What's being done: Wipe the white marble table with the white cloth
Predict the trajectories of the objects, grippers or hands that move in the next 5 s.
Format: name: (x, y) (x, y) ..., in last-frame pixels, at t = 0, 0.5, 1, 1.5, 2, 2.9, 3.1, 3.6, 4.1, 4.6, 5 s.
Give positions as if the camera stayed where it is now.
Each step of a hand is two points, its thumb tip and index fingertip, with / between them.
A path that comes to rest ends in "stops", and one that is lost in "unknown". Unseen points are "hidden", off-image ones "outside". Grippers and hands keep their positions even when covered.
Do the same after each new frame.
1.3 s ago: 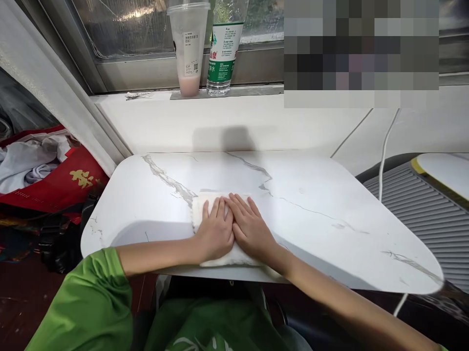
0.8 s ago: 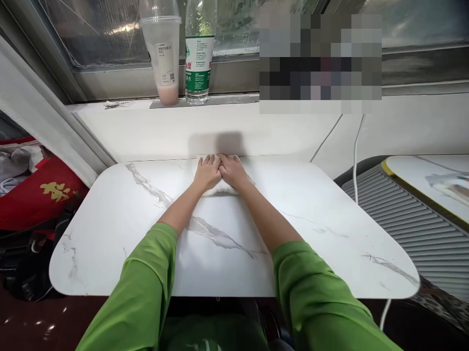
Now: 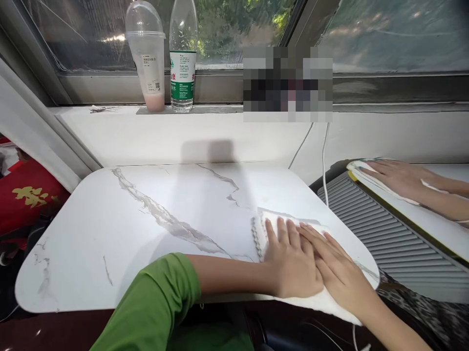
white cloth: (304, 263) (287, 195) (275, 192) (245, 253) (211, 182) (184, 240) (171, 206) (168, 190) (132, 283) (133, 190) (119, 187)
left hand: (317, 260)/(302, 229) (291, 188)/(286, 175) (280, 187)/(278, 176) (252, 249)/(252, 223) (212, 178)/(213, 169) (186, 226)/(188, 210) (171, 195)/(175, 185) (166, 182)/(170, 174) (133, 270)/(143, 241) (131, 182)/(137, 173) (115, 181)/(122, 173)
right hand: (312, 251)/(296, 223) (289, 185)/(278, 175) (282, 184)/(272, 174) (253, 242)/(242, 220) (215, 175)/(208, 170) (188, 229)/(182, 207) (173, 199)/(172, 182) (169, 187)/(169, 172) (132, 278)/(131, 242) (130, 186)/(135, 171) (114, 184)/(119, 170)

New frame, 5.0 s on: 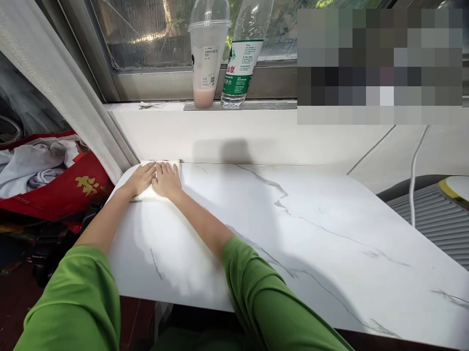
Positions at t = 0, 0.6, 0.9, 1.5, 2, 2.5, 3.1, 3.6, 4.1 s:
white cloth: (156, 181) (151, 284) (189, 235) (223, 185) (270, 275) (259, 188) (287, 240) (361, 260) (311, 195)
left hand: (153, 175)/(158, 167) (151, 271)/(152, 240) (193, 224)/(194, 204) (225, 178)/(225, 170) (282, 273)/(279, 238) (261, 182)/(259, 169) (294, 237)/(292, 215) (369, 262)/(365, 236) (319, 192)/(317, 180)
right hand: (154, 178)/(157, 164) (153, 277)/(146, 243) (197, 230)/(186, 203) (228, 183)/(217, 168) (280, 265)/(280, 235) (265, 181)/(255, 167) (296, 233)/(285, 208) (367, 250)/(350, 223) (323, 189)/(308, 177)

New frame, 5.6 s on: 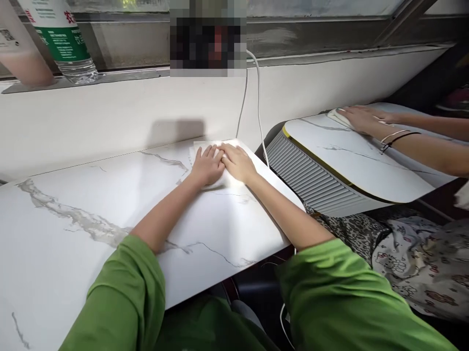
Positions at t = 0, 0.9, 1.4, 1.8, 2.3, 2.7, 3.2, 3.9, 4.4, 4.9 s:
white cloth: (219, 166) (185, 170) (180, 228) (157, 233) (145, 172) (140, 278) (113, 208) (86, 272) outside (2, 241)
left hand: (222, 163)/(223, 152) (188, 168)/(190, 155) (185, 224)/(189, 202) (154, 220)/(164, 198) (140, 169)/(146, 158) (153, 281)/(153, 242) (112, 201)/(117, 184) (85, 269)/(94, 239) outside/(14, 252) outside/(8, 219)
right hand: (223, 158)/(217, 149) (188, 163)/(182, 154) (186, 216)/(181, 195) (156, 214)/(152, 199) (144, 164)/(138, 162) (149, 273)/(132, 247) (116, 205)/(104, 185) (92, 273)/(73, 248) (1, 291)/outside (1, 243)/outside

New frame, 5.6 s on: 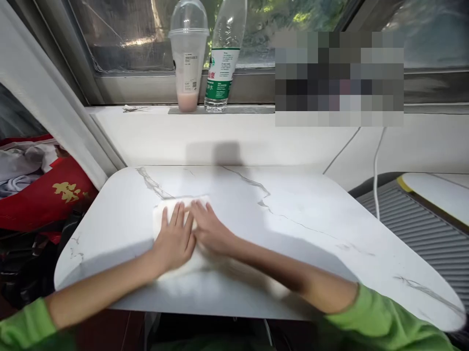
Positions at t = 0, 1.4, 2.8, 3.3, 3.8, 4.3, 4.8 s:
white cloth: (185, 237) (350, 223) (299, 278) (241, 186) (244, 226) (220, 222) (203, 190)
left hand: (193, 229)/(194, 208) (374, 224)/(362, 201) (305, 273)/(308, 247) (241, 176)/(239, 169) (247, 218)/(243, 202) (221, 206)/(221, 194) (203, 183)/(204, 175)
right hand: (196, 229)/(183, 210) (366, 216)/(342, 199) (306, 274)/(295, 237) (244, 182)/(239, 169) (247, 226)/(243, 205) (222, 217)/(220, 196) (207, 189)/(205, 176)

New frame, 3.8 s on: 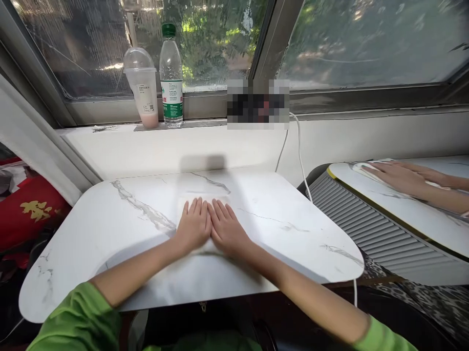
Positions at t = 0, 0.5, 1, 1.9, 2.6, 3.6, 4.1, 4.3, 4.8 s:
white cloth: (207, 224) (187, 223) (174, 196) (125, 227) (122, 238) (189, 190) (207, 243) (215, 252) (218, 191)
left hand: (208, 216)/(206, 203) (187, 209)/(188, 198) (172, 191)/(174, 183) (122, 220)/(124, 207) (118, 233)/(119, 219) (188, 183)/(188, 174) (216, 241)/(212, 214) (232, 268)/(227, 229) (225, 189)/(222, 177)
right hand: (209, 224)/(207, 205) (188, 218)/(187, 200) (176, 195)/(175, 184) (123, 227)/(123, 210) (119, 240)/(118, 222) (191, 179)/(188, 174) (207, 231)/(206, 209) (221, 244)/(217, 218) (216, 183)/(215, 175)

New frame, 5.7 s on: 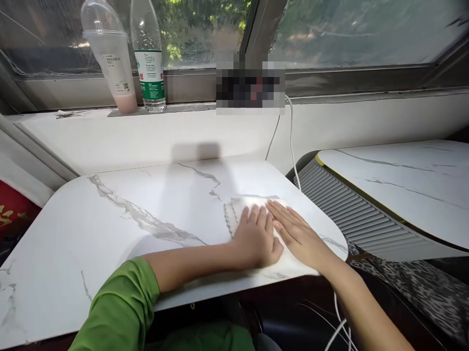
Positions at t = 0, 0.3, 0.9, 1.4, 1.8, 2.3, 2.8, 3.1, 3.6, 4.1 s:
white cloth: (273, 236) (242, 186) (282, 221) (287, 215) (263, 175) (257, 178) (236, 251) (225, 214) (205, 185) (193, 264)
left hand: (278, 238)/(269, 214) (247, 187)/(243, 173) (300, 228)/(285, 202) (312, 223)/(294, 196) (274, 176)/(267, 161) (269, 180)/(262, 165) (260, 263)/(253, 226) (238, 221)/(235, 196) (215, 187)/(212, 172) (202, 276)/(206, 238)
right hand: (273, 223)/(262, 204) (244, 175)/(238, 169) (286, 212)/(273, 193) (297, 206)/(282, 190) (267, 166)/(258, 158) (263, 171)/(252, 161) (251, 241)/(242, 213) (232, 205)/(222, 188) (211, 177)/(204, 168) (199, 262)/(194, 226)

